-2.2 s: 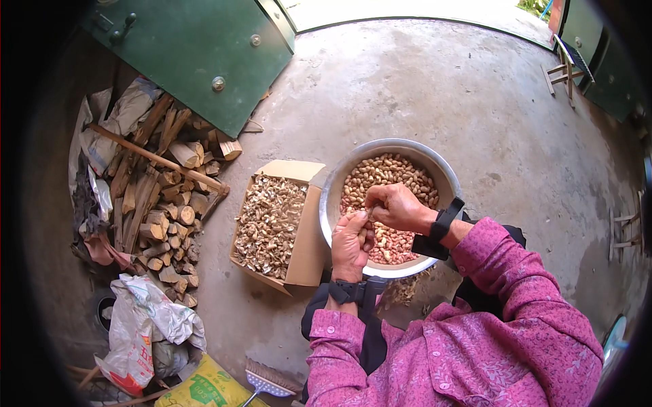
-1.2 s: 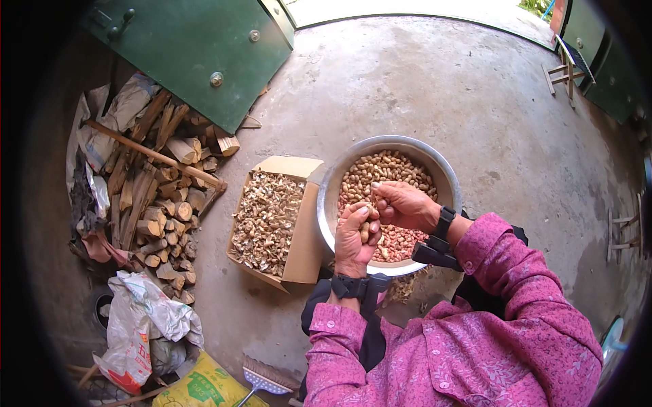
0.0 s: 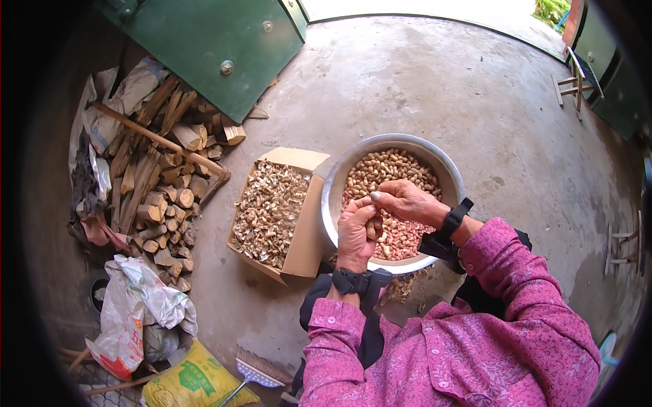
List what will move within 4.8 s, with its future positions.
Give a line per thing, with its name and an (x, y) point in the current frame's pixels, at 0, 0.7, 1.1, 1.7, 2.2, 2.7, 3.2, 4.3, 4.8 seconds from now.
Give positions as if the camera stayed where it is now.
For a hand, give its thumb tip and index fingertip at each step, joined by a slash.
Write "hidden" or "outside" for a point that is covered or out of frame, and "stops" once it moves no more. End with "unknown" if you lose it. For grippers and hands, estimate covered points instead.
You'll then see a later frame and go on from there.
handful of unshelled peanuts: (374, 226) (375, 229) (366, 233) (325, 252) (307, 272) (310, 261) (326, 261) (322, 270) hidden
left hand: (373, 205)/(374, 200) (374, 210)/(374, 207) (367, 208)/(368, 203) (320, 228)/(319, 233) (298, 244)/(303, 250) (304, 234)/(308, 239) (318, 234)/(322, 234) (320, 252)/(324, 242) (348, 222)/(352, 214)
right hand: (377, 195)/(382, 206) (378, 205)/(386, 210) (370, 204)/(377, 206) (329, 223)/(336, 223) (300, 242)/(303, 237) (312, 229)/(313, 224) (331, 227)/(334, 228) (327, 250)/(334, 247) (350, 212)/(353, 222)

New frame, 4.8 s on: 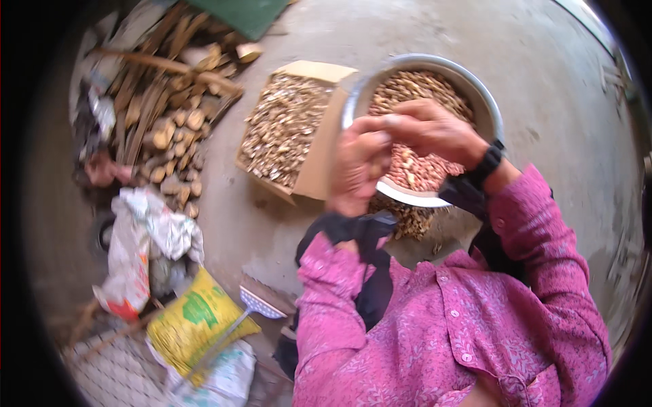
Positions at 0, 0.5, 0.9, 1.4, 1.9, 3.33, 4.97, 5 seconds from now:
left hand: (382, 135)/(387, 126) (465, 86)/(463, 85) (465, 78)/(461, 78) (463, 79)/(460, 80) (460, 86)/(455, 89) (453, 91)/(449, 95) (332, 167)/(341, 176) (332, 167)/(343, 176)
right hand: (386, 123)/(386, 137) (473, 71)/(459, 82) (472, 65)/(465, 81) (474, 62)/(469, 84) (456, 69)/(437, 72) (447, 76)/(428, 66) (325, 157)/(331, 161) (324, 157)/(330, 161)

